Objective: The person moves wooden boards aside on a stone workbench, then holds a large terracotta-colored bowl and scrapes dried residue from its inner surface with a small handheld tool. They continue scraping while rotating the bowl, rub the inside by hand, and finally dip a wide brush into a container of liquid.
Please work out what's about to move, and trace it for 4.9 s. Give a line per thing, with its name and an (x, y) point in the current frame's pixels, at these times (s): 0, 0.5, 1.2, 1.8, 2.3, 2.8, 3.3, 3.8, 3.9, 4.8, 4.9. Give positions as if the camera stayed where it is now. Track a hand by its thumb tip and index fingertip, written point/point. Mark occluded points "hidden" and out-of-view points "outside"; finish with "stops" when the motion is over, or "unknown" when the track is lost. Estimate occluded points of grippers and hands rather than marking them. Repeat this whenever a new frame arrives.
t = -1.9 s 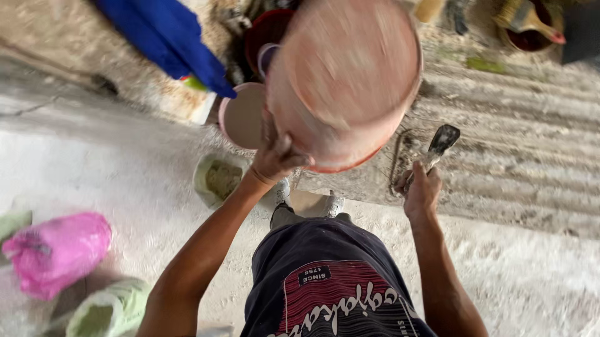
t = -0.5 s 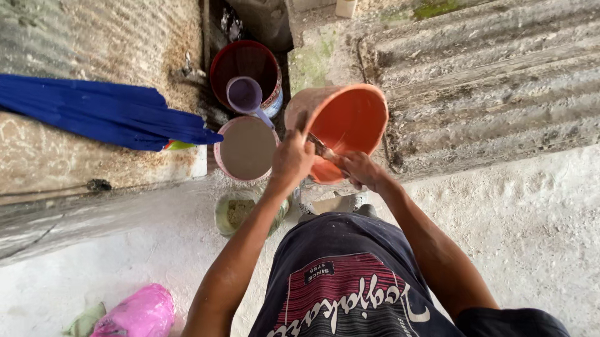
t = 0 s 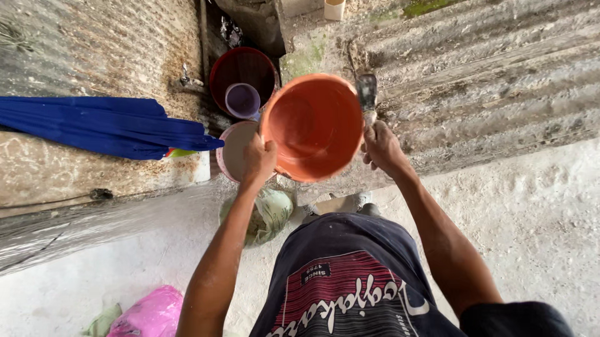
orange plastic bucket: (311, 127) (296, 120) (289, 83) (328, 112) (306, 134) (305, 137) (307, 122) (328, 124) (330, 118) (342, 214) (338, 217)
small metal scraper: (368, 105) (390, 125) (417, 122) outside (383, 9) stops
wide paintbrush with red-tipped handle: outside outside outside outside outside outside outside outside outside (342, 214) (338, 210)
left hand: (269, 141)/(263, 136) (270, 155)/(274, 155) (280, 138)/(259, 118) (325, 153)/(329, 155) (315, 173)/(315, 173) (314, 172)/(311, 168) (317, 162)/(319, 159) (329, 161)/(326, 154) (326, 157)/(328, 153) (313, 230)/(304, 197) (312, 224)/(304, 190)
right hand: (367, 127)/(368, 138) (380, 139)/(378, 153) (415, 139)/(416, 139) outside outside outside outside outside outside (340, 194)/(336, 191) (335, 190)/(322, 190)

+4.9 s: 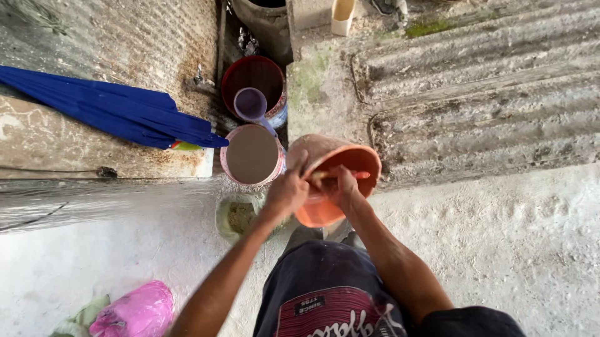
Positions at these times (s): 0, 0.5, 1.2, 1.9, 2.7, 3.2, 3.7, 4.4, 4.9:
orange plastic bucket: (333, 178) (331, 184) (347, 175) (330, 185) (323, 187) (317, 188) (319, 181) (319, 171) (312, 182)
wide paintbrush with red-tipped handle: (334, 176) (325, 189) (335, 193) (369, 193) (342, 211) (340, 195) (362, 177) (327, 186) (346, 176)
left hand: (307, 183)/(302, 150) (299, 177)/(303, 145) (308, 193)/(307, 167) (315, 225)/(310, 225) (308, 216)/(280, 191) (304, 226)/(278, 206) (299, 220)/(276, 196) (306, 202)/(278, 176) (300, 226)/(273, 207)
right hand: (333, 160)/(320, 160) (333, 204)/(314, 188) (325, 183)/(323, 179) (358, 192)/(357, 192) (343, 206)/(338, 204) (330, 195)/(324, 187) (356, 187)/(354, 187) (332, 187)/(328, 187) (328, 182)/(334, 176)

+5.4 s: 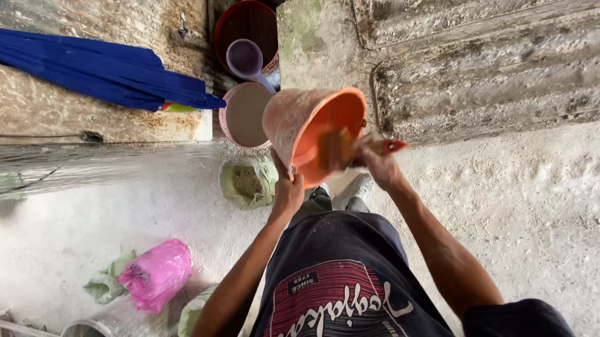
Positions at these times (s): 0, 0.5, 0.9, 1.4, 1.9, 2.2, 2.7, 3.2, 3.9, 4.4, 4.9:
orange plastic bucket: (315, 134) (318, 133) (322, 143) (322, 146) (321, 129) (313, 135) (314, 144) (312, 134) (305, 138) (311, 134) (308, 97)
wide paintbrush with red-tipped handle: (356, 149) (326, 174) (338, 149) (360, 152) (359, 134) (321, 135) (360, 138) (351, 157) (323, 132) (353, 143) (363, 156)
left hand: (296, 171)/(267, 147) (308, 174)/(287, 170) (307, 185)/(278, 161) (302, 187)/(278, 163) (299, 171)/(273, 143) (299, 167)/(280, 153) (310, 181)/(297, 164) (296, 168)/(271, 154) (296, 170)/(268, 155) (299, 174)/(270, 166) (274, 126)/(281, 127)
right hand: (358, 149)/(355, 150) (337, 162)/(320, 159) (323, 159)/(324, 152) (356, 156)/(359, 149) (354, 139)/(351, 142) (318, 137)/(308, 130) (349, 139)/(345, 134) (347, 157)/(343, 165) (308, 128)/(298, 122) (342, 144)/(340, 143) (364, 157)/(361, 153)

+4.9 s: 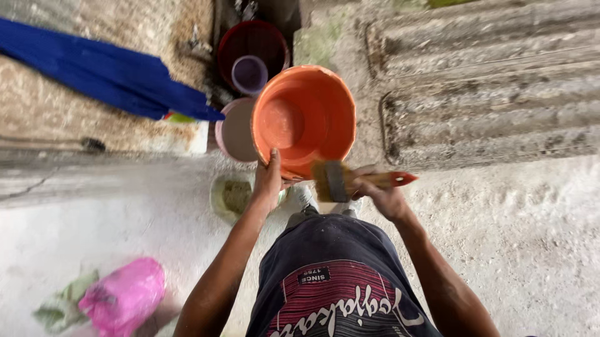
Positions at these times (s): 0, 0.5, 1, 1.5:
orange plastic bucket: (304, 122) (329, 70) (297, 70) (271, 94)
wide paintbrush with red-tipped handle: (358, 181) (454, 201) (517, 31) outside
left hand: (274, 149)/(277, 149) (303, 100)/(322, 106) (285, 99)/(302, 105) (316, 172)/(311, 177)
right hand: (359, 181)/(356, 178) (458, 205)/(457, 200) (524, 25)/(513, 28) outside

